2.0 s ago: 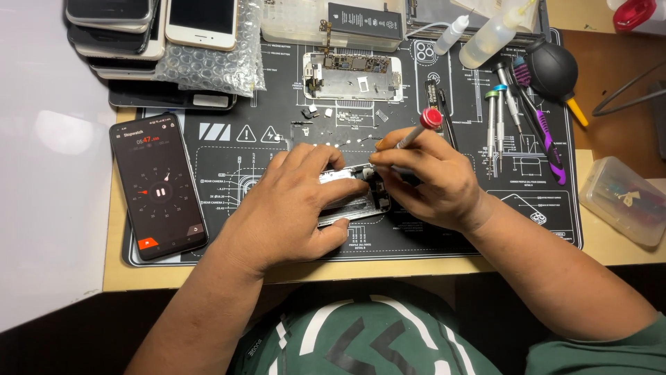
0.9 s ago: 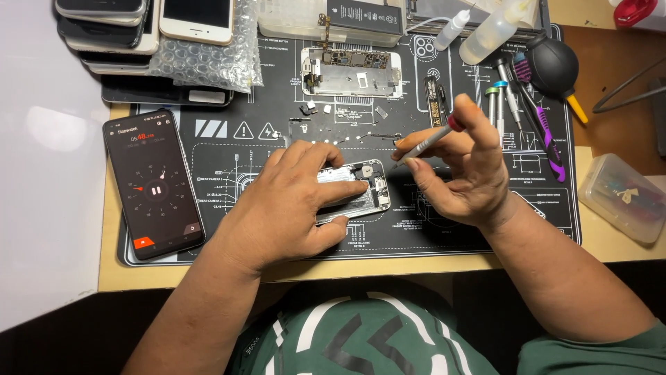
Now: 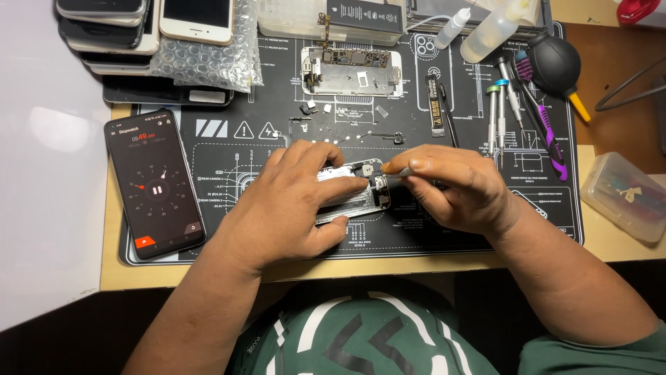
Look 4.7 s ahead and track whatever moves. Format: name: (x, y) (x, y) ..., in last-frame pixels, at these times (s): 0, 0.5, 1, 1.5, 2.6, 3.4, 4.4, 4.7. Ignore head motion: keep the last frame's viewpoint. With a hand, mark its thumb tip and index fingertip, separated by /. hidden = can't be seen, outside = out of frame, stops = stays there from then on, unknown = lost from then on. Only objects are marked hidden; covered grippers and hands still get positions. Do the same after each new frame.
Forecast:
red-capped precision screwdriver: (410, 171) (410, 164) (411, 162) (412, 160) (431, 141) (406, 182) (409, 178) (409, 175)
right hand: (406, 180)/(417, 166) (411, 172)/(425, 145) (410, 174)/(428, 141) (405, 176)/(429, 138) (418, 161)/(401, 142) (395, 195)/(421, 172) (412, 190)/(421, 163) (402, 200)/(421, 161)

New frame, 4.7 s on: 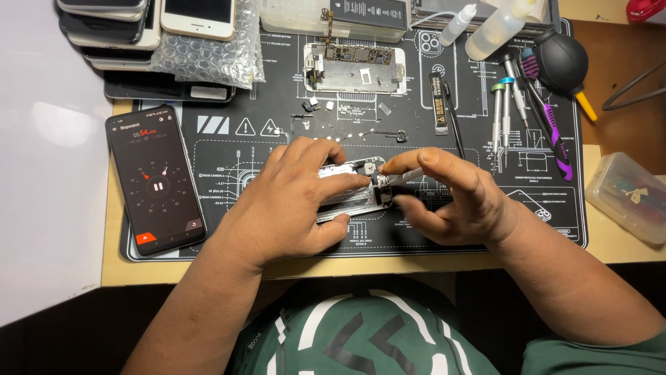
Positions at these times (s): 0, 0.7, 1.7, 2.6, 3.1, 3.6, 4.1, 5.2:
red-capped precision screwdriver: (411, 174) (405, 171) (403, 183) (405, 138) (411, 128) (509, 69) (476, 87) (495, 108)
black tweezers: (454, 118) (454, 118) (454, 118) (454, 118) (454, 118) (454, 118) (454, 118) (516, 99)
left hand: (342, 221)/(364, 181) (344, 222)/(363, 183) (345, 223)/(364, 182) (343, 222)/(362, 187) (342, 220)/(363, 183) (343, 221)/(365, 182) (342, 221)/(364, 182) (353, 177)/(337, 185)
right hand: (404, 199)/(424, 160) (408, 182)/(425, 156) (401, 193)/(418, 174) (380, 160)/(375, 141) (388, 160)/(389, 127) (498, 93)/(485, 75) (461, 120)/(465, 105) (493, 123)/(488, 77)

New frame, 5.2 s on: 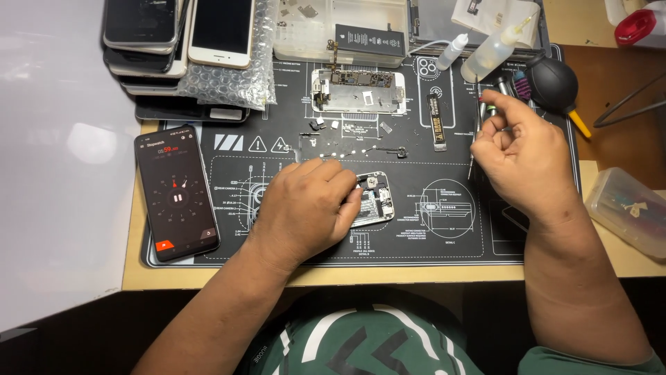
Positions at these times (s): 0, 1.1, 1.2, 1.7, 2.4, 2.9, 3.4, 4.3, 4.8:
black tweezers: (488, 117) (440, 161) (440, 161) (439, 163) (433, 141) (426, 139) (441, 166) (389, 229) (379, 222)
left hand: (355, 189)/(341, 197) (352, 196)/(357, 193) (351, 196)/(357, 193) (355, 198)/(362, 194) (353, 194)/(357, 191) (350, 191)/(357, 189) (350, 194)/(358, 189) (351, 193)/(355, 169) (351, 195)/(353, 167)
right hand: (486, 139)/(481, 97) (425, 167)/(424, 160) (427, 165)/(427, 160) (428, 167)/(426, 164) (414, 140)/(408, 150) (411, 134)/(403, 145) (428, 172)/(428, 171) (384, 230)/(386, 229) (381, 229)/(378, 226)

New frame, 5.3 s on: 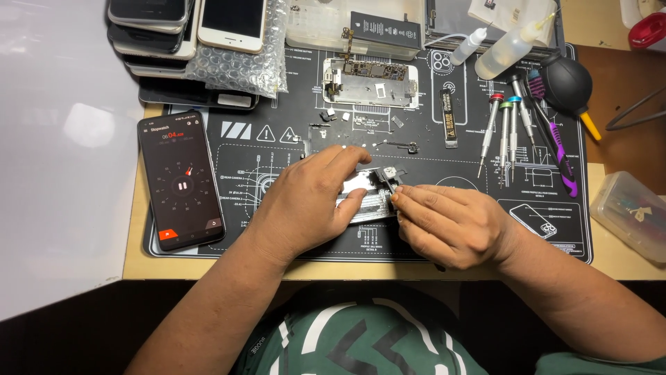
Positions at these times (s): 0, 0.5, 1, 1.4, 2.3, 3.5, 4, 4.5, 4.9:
black tweezers: (403, 211) (422, 191) (448, 173) (413, 190) (446, 124) (507, 101) (517, 95) (448, 117) (451, 133)
small black phone speaker module: (386, 175) (410, 164) (433, 131) (402, 152) (440, 90) (458, 76) (453, 80) (435, 85) (433, 89)
left hand: (362, 189)/(367, 158) (360, 190)/(367, 158) (358, 190)/(367, 157) (360, 189)/(364, 169) stops
right hand: (401, 222)/(399, 219) (422, 207)/(426, 211) (432, 162)/(437, 163) (403, 193)/(405, 193) (437, 121)/(438, 116) (493, 96)/(501, 92) (502, 90)/(518, 93) (449, 129)/(448, 117) (440, 127)/(441, 125)

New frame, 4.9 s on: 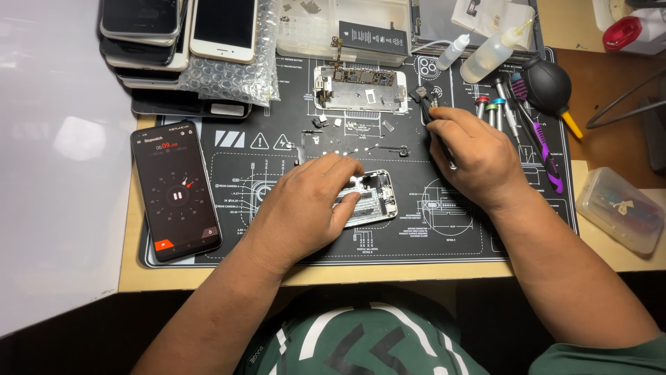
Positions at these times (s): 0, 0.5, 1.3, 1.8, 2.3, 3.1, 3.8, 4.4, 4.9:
red-capped precision screwdriver: (481, 109) (481, 109) (481, 109) (481, 109) (481, 109) (515, 102) (435, 168) (431, 171) (423, 189)
black tweezers: (439, 135) (478, 141) (495, 138) (503, 131) (462, 112) stops
left hand: (354, 194)/(358, 176) (354, 196)/(358, 178) (370, 200)/(364, 180) (369, 225)/(371, 172) (369, 225)/(371, 173) (368, 216)/(364, 162) stops
right hand: (429, 131)/(430, 128) (449, 159)/(456, 150) (452, 163)/(452, 153) (457, 142)/(460, 108) (519, 101)/(514, 105) (512, 101)/(518, 96) (426, 184)/(443, 148) (424, 187)/(438, 154) (406, 208)/(422, 195)

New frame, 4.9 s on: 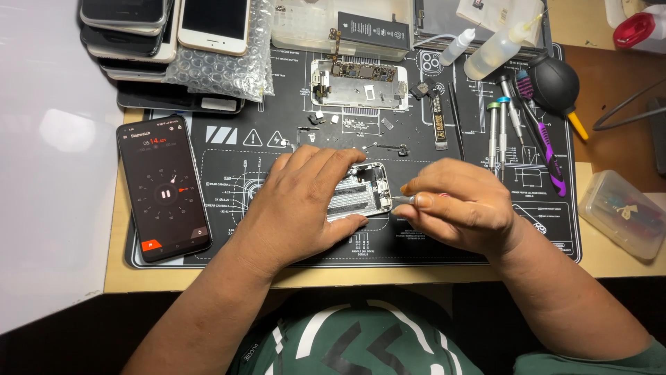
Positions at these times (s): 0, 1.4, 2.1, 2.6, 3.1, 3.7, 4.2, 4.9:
red-capped precision screwdriver: (420, 199) (424, 188) (494, 111) (487, 54) (465, 51) (458, 61) (533, 65) (491, 118)
right hand: (403, 212)/(420, 201) (415, 201)/(430, 167) (466, 130)/(454, 127) (452, 93)/(460, 51) (433, 92)/(439, 47) (428, 107)/(433, 51) (519, 90)/(495, 83) (474, 135)/(481, 128)

